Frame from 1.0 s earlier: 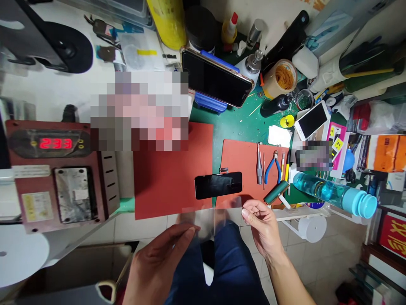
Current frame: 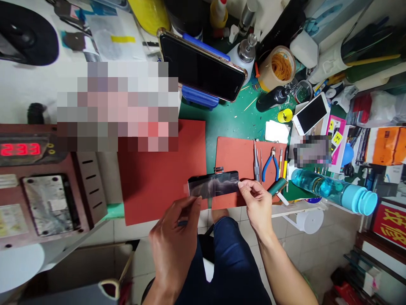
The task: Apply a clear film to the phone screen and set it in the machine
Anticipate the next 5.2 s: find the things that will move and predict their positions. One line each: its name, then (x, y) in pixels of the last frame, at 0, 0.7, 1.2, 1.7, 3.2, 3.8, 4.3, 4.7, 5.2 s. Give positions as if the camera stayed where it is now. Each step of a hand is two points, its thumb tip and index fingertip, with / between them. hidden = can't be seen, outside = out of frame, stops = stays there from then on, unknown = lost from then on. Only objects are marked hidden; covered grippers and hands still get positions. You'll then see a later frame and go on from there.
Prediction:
left hand: (198, 201)/(197, 202) (192, 197)/(191, 197) (192, 196)/(191, 199) stops
right hand: (241, 182)/(238, 186) (241, 180)/(238, 184) (241, 179)/(238, 184) (241, 179)/(238, 183) (241, 180)/(238, 183) (241, 180)/(238, 183) (241, 180)/(238, 183) (240, 181)/(242, 185) (278, 200)/(279, 195)

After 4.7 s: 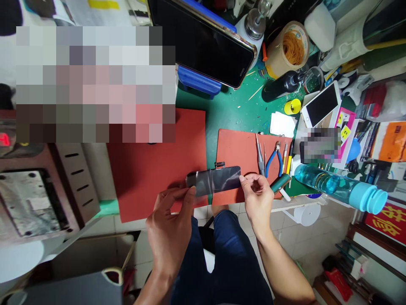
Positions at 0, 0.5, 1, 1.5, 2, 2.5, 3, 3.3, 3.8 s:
clear plastic film: (213, 181) (212, 181) (212, 182) (211, 182) (210, 182) (209, 182) (204, 184) (200, 184) (187, 189)
green roller with white handle: (280, 184) (278, 186) (271, 194) (246, 179) (245, 179) (239, 181) (229, 183) (223, 183) (212, 186)
left hand: (192, 190)/(190, 193) (192, 190)/(191, 192) (192, 189)/(191, 193) (192, 190)/(192, 192) (192, 191)/(193, 192) (192, 191)/(192, 192) (193, 191)/(193, 194) (188, 195)/(189, 197) (169, 206)/(174, 210)
right hand: (242, 177)/(244, 180) (281, 197)/(281, 191) (283, 205)/(278, 197) (264, 185)/(256, 177) (262, 183)/(254, 177) (255, 185)/(249, 178) (246, 186)/(240, 179) (240, 187)/(236, 181) (235, 187)/(226, 182)

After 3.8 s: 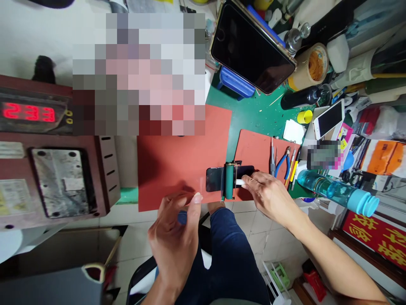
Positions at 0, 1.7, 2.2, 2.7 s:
green roller with white handle: (230, 181) (204, 187) (202, 227) (295, 182)
right hand: (250, 185)/(240, 179) (224, 190)/(218, 184) (223, 229)/(215, 222) (299, 194)/(293, 187)

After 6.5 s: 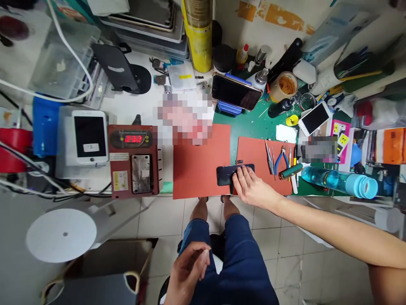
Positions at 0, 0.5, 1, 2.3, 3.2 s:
black phone screen: (235, 174) (235, 173) (236, 172) (226, 179) (227, 177)
green roller with white handle: (291, 172) (291, 172) (283, 172) (292, 175) (235, 167)
right hand: (239, 185)/(234, 175) (237, 191)/(228, 183) (280, 164)/(278, 169) (294, 180)/(293, 182) (244, 175)/(240, 169)

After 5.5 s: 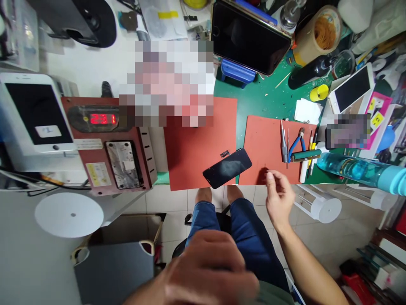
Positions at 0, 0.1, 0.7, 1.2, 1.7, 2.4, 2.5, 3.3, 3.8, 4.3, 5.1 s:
black phone screen: (227, 168) (227, 168) (231, 166) (235, 166) (251, 183) (246, 195) (246, 195) (245, 195) (243, 194) (244, 194) (243, 215)
left hand: (243, 285)/(270, 278) (230, 226)/(241, 206) (229, 184)/(227, 163) (217, 183)/(228, 165) (200, 182)/(214, 170) (242, 181)/(239, 193) (242, 180)/(238, 194) (243, 181)/(240, 194) (244, 182)/(244, 191) (244, 185)/(244, 190) (237, 189)/(237, 193)
right hand: (270, 174)/(267, 172) (259, 176)/(255, 174) (248, 180)/(252, 173) (247, 181)/(257, 163) (250, 193)/(246, 188) (243, 208)/(239, 196) (244, 208)/(240, 197) (242, 207)/(239, 199) (241, 204)/(237, 193) (240, 202)/(235, 186) (263, 202)/(258, 193)

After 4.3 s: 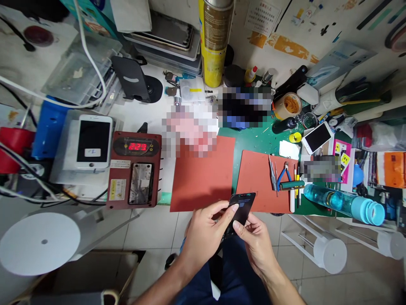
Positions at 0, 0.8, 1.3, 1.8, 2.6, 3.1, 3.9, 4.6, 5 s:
black phone screen: (237, 216) (237, 236) (236, 227) (268, 253) outside outside outside (328, 243) (320, 234)
thin yellow brush: hidden hidden hidden hidden hidden hidden outside (340, 250) (332, 240)
left hand: (237, 206)/(238, 212) (231, 208)/(232, 214) (226, 224)/(221, 208) (271, 256)/(251, 224) outside/(213, 284) outside/(199, 293) outside/(335, 290) (334, 245)/(325, 241) (326, 237)/(317, 232)
right hand: (233, 223)/(230, 208) (252, 222)/(249, 215) (260, 231)/(255, 219) (319, 270)/(283, 252) unknown

